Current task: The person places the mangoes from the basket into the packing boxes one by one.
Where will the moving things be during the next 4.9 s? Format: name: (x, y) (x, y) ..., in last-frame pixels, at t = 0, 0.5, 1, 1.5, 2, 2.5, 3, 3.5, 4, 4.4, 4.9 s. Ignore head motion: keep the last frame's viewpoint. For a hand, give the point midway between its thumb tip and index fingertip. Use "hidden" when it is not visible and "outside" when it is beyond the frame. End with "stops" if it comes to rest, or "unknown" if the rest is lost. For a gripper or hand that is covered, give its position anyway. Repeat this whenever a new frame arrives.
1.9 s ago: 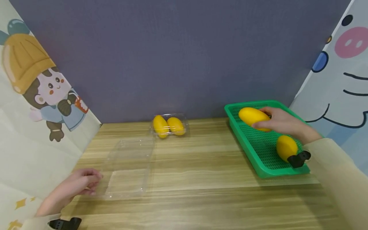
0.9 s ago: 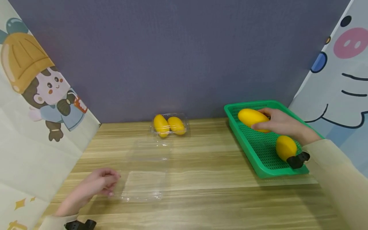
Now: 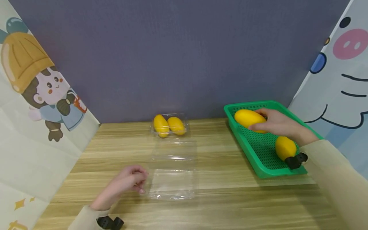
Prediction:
yellow mango: (251, 120) (247, 121) (241, 122) (234, 126) (225, 133) (220, 140) (213, 150) (206, 160) (201, 166) (197, 170) (193, 175)
clear plastic clamshell box: (173, 170) (184, 169) (193, 168) (197, 168) stops
left hand: (148, 177) (161, 176) (169, 177) (173, 179) (174, 179) stops
right hand: (253, 119) (249, 120) (244, 123) (237, 127) (227, 135) (222, 142) (214, 152) (208, 162) (202, 168) (198, 173) (196, 179)

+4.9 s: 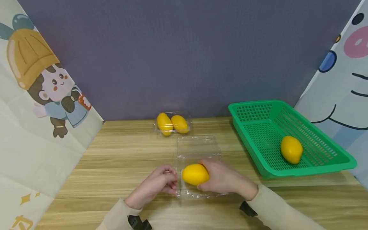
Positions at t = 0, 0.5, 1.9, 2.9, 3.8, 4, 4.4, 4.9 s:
right hand: (199, 178) (197, 183) (192, 182) (225, 139) (235, 116) (237, 113) (246, 110) (261, 107)

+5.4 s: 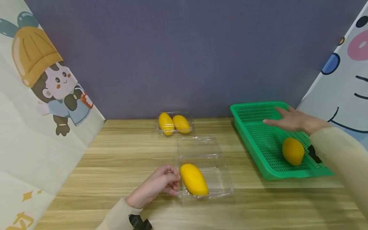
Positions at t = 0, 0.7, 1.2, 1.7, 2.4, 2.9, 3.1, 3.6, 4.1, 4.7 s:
yellow mango: (293, 151) (293, 151) (293, 151) (291, 152) (266, 142) (265, 141) (266, 140) (265, 129) (266, 122) (257, 120)

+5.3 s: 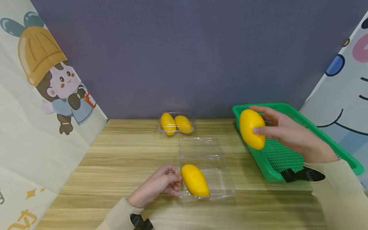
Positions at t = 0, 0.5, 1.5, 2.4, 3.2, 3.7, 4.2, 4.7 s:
yellow mango: (252, 129) (245, 140) (230, 156) (221, 164) (215, 173) (211, 173) (212, 175) (213, 177)
right hand: (254, 119) (247, 129) (231, 146) (218, 155) (210, 167) (208, 174) (206, 176) (211, 159)

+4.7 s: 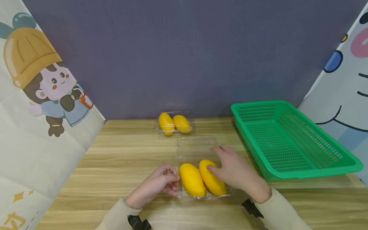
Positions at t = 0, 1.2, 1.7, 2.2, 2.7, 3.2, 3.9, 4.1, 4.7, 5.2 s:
clear plastic clamshell box: (202, 167) (202, 167) (202, 166) (204, 167) (202, 162) (202, 162) (202, 164) (202, 164) (202, 170) (203, 178)
left hand: (181, 180) (181, 179) (181, 180) (182, 182) (181, 179) (173, 164) (175, 151) (176, 152) (177, 157) (176, 167)
right hand: (210, 159) (223, 152) (224, 152) (226, 155) (225, 151) (225, 151) (225, 152) (226, 153) (229, 150) (229, 162)

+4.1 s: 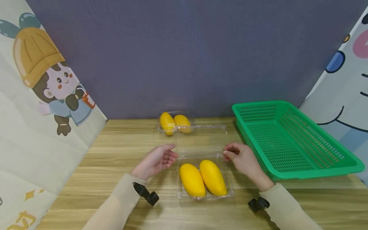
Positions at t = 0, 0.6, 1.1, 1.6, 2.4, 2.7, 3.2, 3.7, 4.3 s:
yellow mango: (193, 180) (193, 180) (193, 180) (193, 180) (193, 180) (192, 179) (190, 169) (190, 162) hidden
yellow mango: (213, 178) (213, 178) (213, 178) (213, 178) (213, 178) (213, 176) (210, 168) (208, 160) hidden
clear plastic clamshell box: (203, 164) (203, 170) (204, 177) (204, 178) (203, 179) (204, 177) (201, 168) (199, 160) hidden
left hand: (177, 152) (178, 157) (178, 166) (176, 180) (177, 193) (177, 192) (177, 180) (178, 173) unknown
right hand: (227, 153) (230, 150) (230, 162) (232, 175) (237, 191) (237, 192) (230, 183) (226, 177) unknown

